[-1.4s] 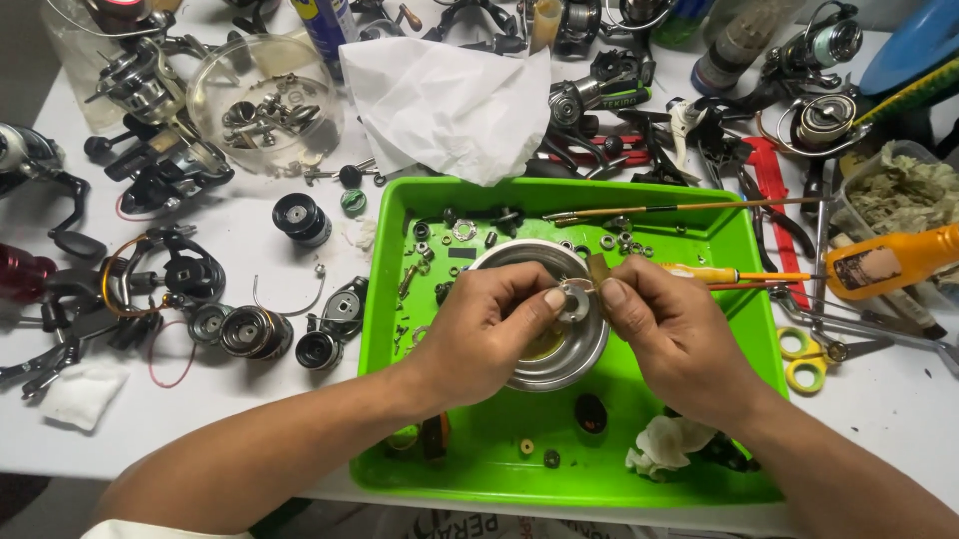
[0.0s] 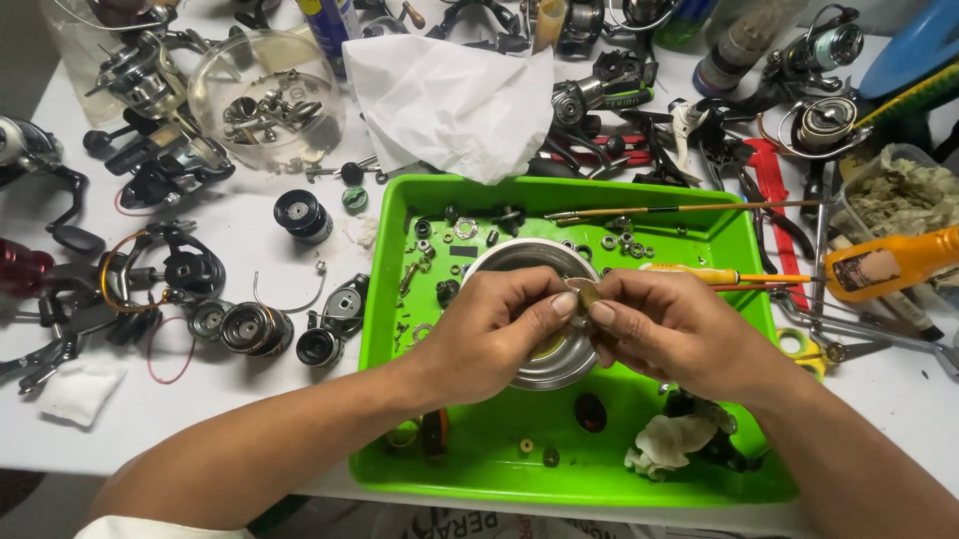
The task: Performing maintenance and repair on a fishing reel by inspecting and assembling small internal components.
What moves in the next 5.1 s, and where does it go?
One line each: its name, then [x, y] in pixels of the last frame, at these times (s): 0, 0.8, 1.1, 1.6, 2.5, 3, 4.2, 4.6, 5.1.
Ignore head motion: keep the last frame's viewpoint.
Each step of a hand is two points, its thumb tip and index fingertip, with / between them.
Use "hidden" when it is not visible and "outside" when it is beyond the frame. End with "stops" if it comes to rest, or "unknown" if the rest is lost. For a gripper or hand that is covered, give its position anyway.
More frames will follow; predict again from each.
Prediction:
left hand: [572, 296]/[574, 332] [576, 306]/[587, 319] [575, 308]/[587, 322] [584, 317]/[575, 344] [584, 322]/[586, 345] [581, 317]/[586, 339] [576, 299]/[572, 322] [582, 309]/[574, 327] [582, 310]/[569, 337]
right hand: [595, 309]/[582, 334] [599, 310]/[604, 306] [598, 311]/[593, 289] [595, 311]/[604, 300] [604, 320]/[603, 302] [606, 326]/[599, 301] [604, 309]/[608, 290] [595, 310]/[602, 297] [593, 308]/[607, 300]

